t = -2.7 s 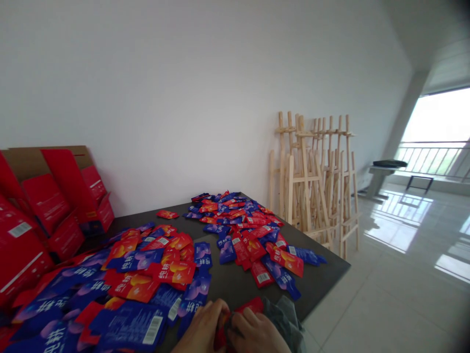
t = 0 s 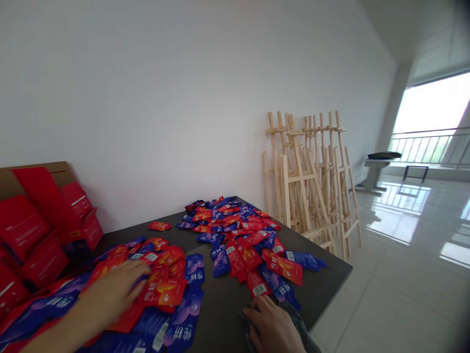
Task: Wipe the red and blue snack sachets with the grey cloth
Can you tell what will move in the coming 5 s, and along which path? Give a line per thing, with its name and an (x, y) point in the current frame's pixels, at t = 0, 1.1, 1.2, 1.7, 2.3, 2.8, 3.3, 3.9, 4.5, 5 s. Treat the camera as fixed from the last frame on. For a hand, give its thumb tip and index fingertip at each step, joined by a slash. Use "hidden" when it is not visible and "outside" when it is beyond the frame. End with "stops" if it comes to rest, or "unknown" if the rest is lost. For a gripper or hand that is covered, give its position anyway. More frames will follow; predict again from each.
grey cloth: (292, 322) (285, 333) (287, 331) (299, 330) (284, 344) (296, 335) (286, 336) (244, 329) (252, 318) (246, 316)
red snack sachet: (126, 309) (69, 326) stops
blue snack sachet: (220, 261) (228, 349) outside (237, 351) (246, 345) outside (239, 323) (228, 343) (227, 338) (166, 317)
left hand: (144, 282)/(151, 279) (223, 349)/(232, 328) (223, 347)/(231, 329) (224, 342)/(231, 329) (222, 343)/(231, 336) outside/(234, 349) (232, 325)/(233, 333) (230, 345)/outside (225, 338)/(221, 350) unknown
right hand: (255, 327)/(243, 319) (238, 340)/(232, 343) (240, 341)/(234, 339) (264, 339)/(247, 330) (285, 324)/(272, 321) outside/(241, 339) (285, 308)/(274, 301) (253, 334)/(241, 324) (258, 335)/(243, 316) (259, 330)/(244, 313)

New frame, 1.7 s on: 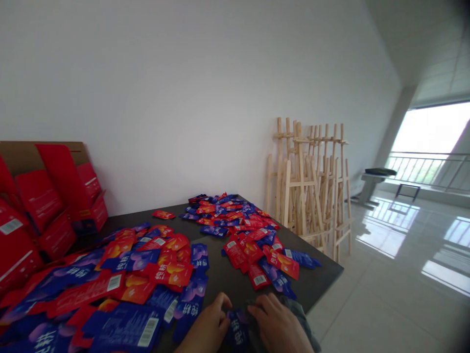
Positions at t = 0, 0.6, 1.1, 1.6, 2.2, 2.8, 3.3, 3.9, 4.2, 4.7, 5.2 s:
grey cloth: (293, 316) (279, 327) (291, 319) (282, 318) (244, 312) (251, 304) (245, 302) (247, 305) (243, 309) (250, 312) (250, 317)
blue snack sachet: (238, 329) (247, 323) (241, 339) (242, 304) (231, 322) (230, 317) (176, 293) (108, 264) stops
red snack sachet: (235, 254) (235, 254) (235, 254) (235, 254) (235, 254) (235, 254) (235, 254) (233, 250) (225, 283) (231, 314) (228, 327)
left hand: (224, 322)/(231, 311) (224, 322)/(231, 317) (220, 349)/(233, 329) (235, 307)/(234, 315) (230, 325)/(228, 340) (226, 318)/(221, 329) unknown
right hand: (261, 322)/(246, 313) (281, 310)/(269, 307) (257, 339)/(241, 320) (283, 295)/(273, 289) (252, 316)/(241, 308) (255, 318)/(242, 301) (256, 314)/(244, 299) (258, 317)/(245, 305) (259, 319)/(245, 309) (261, 313)/(249, 306) (249, 317)/(235, 306)

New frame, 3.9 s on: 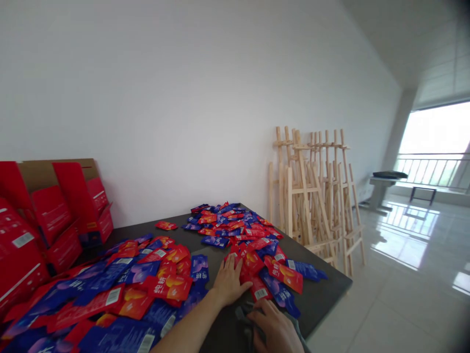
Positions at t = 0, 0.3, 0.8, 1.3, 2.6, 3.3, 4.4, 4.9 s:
grey cloth: (248, 322) (244, 325) (251, 329) (251, 334) (260, 346) (258, 347) (271, 331) (265, 329)
red snack sachet: (234, 261) (226, 296) (231, 331) (228, 346) (232, 343) (235, 339) (232, 313) (238, 328)
left hand: (252, 286)/(242, 261) (226, 327)/(235, 296) (223, 319)/(227, 299) outside/(216, 340) outside/(220, 344) outside/(220, 340) (208, 308)/(217, 304) (213, 335)/(223, 326)
right hand: (260, 335)/(246, 321) (261, 337)/(247, 326) (262, 330)/(249, 322) (250, 335)/(235, 322) (261, 327)/(248, 317) (257, 351)/(245, 338) (270, 299)/(259, 282) (267, 302)/(253, 282)

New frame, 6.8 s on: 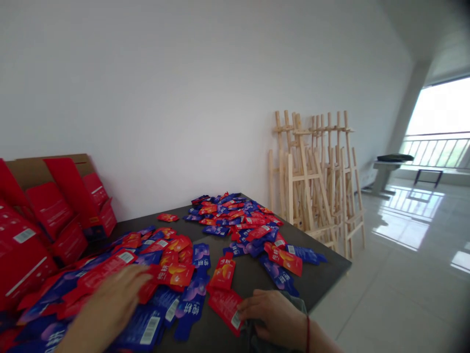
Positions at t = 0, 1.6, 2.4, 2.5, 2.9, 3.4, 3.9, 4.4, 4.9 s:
grey cloth: (255, 331) (251, 312) (248, 310) (237, 323) (248, 303) (245, 302) (245, 297) (248, 304) (261, 297)
red snack sachet: (228, 309) (230, 322) (230, 325) (218, 335) (207, 298) (134, 266) (129, 270) stops
red snack sachet: (222, 274) (222, 274) (222, 274) (222, 274) (222, 274) (222, 274) (219, 269) (219, 293) (225, 314)
left hand: (136, 297)/(151, 283) (228, 325)/(227, 344) (229, 321)/(227, 339) (229, 323)/(225, 342) (200, 295)/(193, 310) (144, 263)/(138, 272) (231, 251)/(227, 245) (211, 271)/(206, 262) (212, 289)/(206, 302)
right hand: (258, 332)/(237, 328) (252, 296)/(243, 293) (248, 293)/(243, 290) (236, 310)/(233, 303) (253, 290)/(248, 287) (251, 291)/(246, 288) (248, 316)/(240, 291) (251, 325)/(242, 285) (265, 294)/(254, 277)

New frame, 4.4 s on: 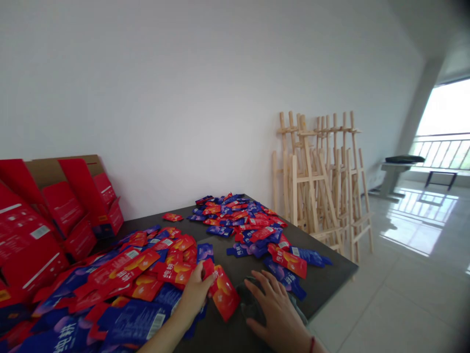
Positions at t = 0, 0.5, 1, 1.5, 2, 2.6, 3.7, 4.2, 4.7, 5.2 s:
grey cloth: (251, 305) (264, 298) (234, 299) (264, 290) (256, 290) (235, 296) (254, 283) (255, 282) (256, 283) (255, 287)
red snack sachet: (222, 292) (230, 314) (226, 307) (238, 302) (235, 305) (234, 321) hidden hidden hidden hidden
red snack sachet: hidden hidden hidden hidden hidden hidden (262, 233) (262, 233) (253, 245) (240, 308)
left hand: (214, 270)/(210, 262) (215, 289)/(209, 301) (223, 308)/(217, 304) (223, 314)/(223, 300) (223, 313)/(224, 303) (217, 333)/(227, 333) unknown
right hand: (254, 326)/(245, 285) (268, 295)/(257, 278) (242, 321)/(229, 311) (265, 292)/(256, 285) (256, 292)/(249, 288) (247, 317)/(234, 308) (265, 301)/(253, 290) (264, 300)/(253, 289) (266, 301)/(254, 290) (261, 298)/(249, 287)

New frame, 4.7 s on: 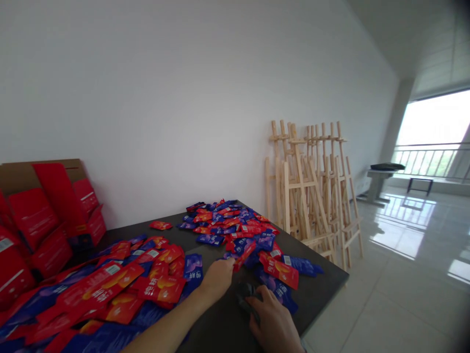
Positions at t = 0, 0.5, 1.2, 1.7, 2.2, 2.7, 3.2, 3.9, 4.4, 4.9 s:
grey cloth: (247, 296) (245, 302) (248, 297) (255, 294) (233, 299) (228, 315) (263, 319) (234, 295) (242, 285) (241, 283)
red snack sachet: (245, 254) (228, 326) (228, 320) (228, 317) (221, 325) (219, 320) (225, 301) (224, 318) (153, 261) (123, 250)
left hand: (233, 268)/(237, 273) (220, 336)/(213, 345) (217, 336)/(216, 340) (215, 339)/(218, 342) (216, 338)/(219, 340) (218, 336)/(220, 341) (206, 310)/(208, 316) (214, 342)/(217, 342) (130, 248)/(124, 260) (127, 251)/(120, 260)
right hand: (257, 316)/(245, 304) (251, 314)/(239, 302) (256, 313)/(243, 304) (258, 300)/(250, 296) (241, 319)/(229, 311) (242, 338)/(228, 330) (258, 285)/(253, 283) (240, 302)/(236, 304) (250, 295)/(242, 291) (248, 294)/(243, 294)

